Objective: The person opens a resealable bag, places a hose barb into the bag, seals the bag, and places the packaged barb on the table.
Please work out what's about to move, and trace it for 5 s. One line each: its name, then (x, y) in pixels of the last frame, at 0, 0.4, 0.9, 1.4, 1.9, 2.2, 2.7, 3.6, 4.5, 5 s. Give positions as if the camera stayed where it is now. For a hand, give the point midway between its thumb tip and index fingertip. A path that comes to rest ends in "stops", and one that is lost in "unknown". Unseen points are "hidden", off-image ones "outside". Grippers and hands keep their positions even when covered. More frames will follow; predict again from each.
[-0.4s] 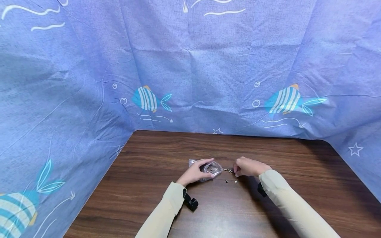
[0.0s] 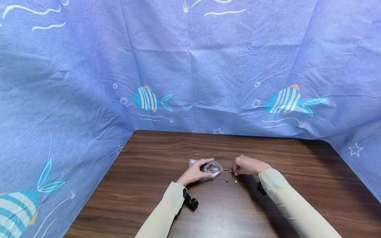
small metal hose barb: (235, 173) (233, 171) (229, 168) (225, 165) (220, 163) (218, 163) (216, 163) hidden hidden hidden
right hand: (237, 176) (235, 174) (232, 170) (226, 168) (222, 167) (220, 167) (219, 168) (220, 168) (231, 172) (234, 174)

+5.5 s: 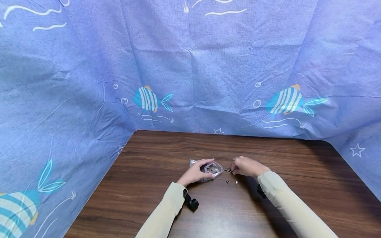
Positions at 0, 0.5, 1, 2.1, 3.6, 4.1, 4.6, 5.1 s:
small metal hose barb: (232, 172) (231, 171) (230, 170) (223, 165) (215, 164) hidden hidden hidden
right hand: (235, 175) (235, 174) (233, 173) (224, 167) (217, 167) (222, 167) (227, 170) (227, 173)

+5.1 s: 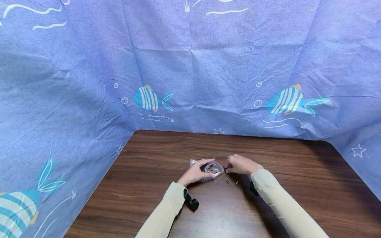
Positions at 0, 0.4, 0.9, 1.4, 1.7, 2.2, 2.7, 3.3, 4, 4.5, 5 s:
small metal hose barb: (226, 170) (226, 170) (226, 170) (226, 168) (225, 166) (222, 164) (219, 162) (217, 163) hidden hidden hidden
right hand: (228, 173) (228, 173) (228, 172) (228, 169) (226, 167) (223, 165) (220, 166) (218, 167) (222, 168) (227, 169) (229, 170)

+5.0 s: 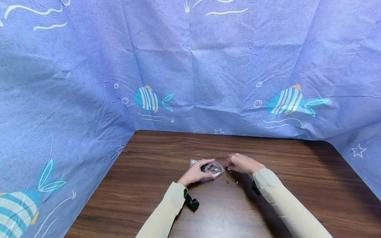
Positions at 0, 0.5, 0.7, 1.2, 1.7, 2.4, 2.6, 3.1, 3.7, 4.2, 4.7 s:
small metal hose barb: (229, 169) (229, 169) (228, 169) (228, 169) (228, 168) (224, 166) (223, 165) (219, 163) (218, 163) hidden hidden
right hand: (229, 170) (230, 171) (230, 171) (230, 171) (229, 170) (226, 167) (224, 166) (221, 166) (221, 166) (221, 167) (224, 169)

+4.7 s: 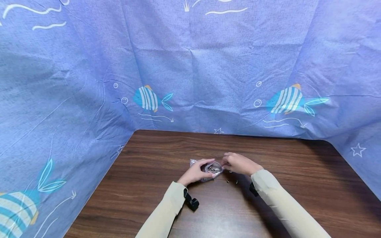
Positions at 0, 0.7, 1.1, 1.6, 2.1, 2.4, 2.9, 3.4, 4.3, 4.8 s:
small metal hose barb: (230, 172) (230, 172) (230, 172) (230, 172) (230, 172) (229, 172) (229, 171) (227, 170) (223, 164) (219, 163)
right hand: (224, 169) (229, 173) (231, 174) (231, 174) (231, 174) (231, 174) (230, 173) (229, 170) (223, 165) (220, 166)

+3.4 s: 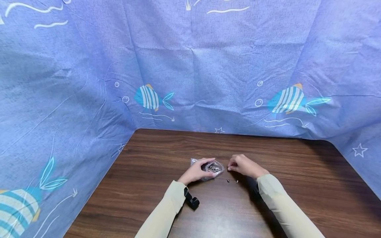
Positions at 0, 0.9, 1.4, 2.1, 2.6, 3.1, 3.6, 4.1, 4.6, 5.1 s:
small metal hose barb: (228, 169) (223, 164) (220, 163) (217, 163) hidden hidden hidden hidden hidden hidden
right hand: (230, 170) (224, 165) (221, 166) (218, 165) (221, 167) (226, 176) (230, 183) (230, 183) (230, 182) (228, 176)

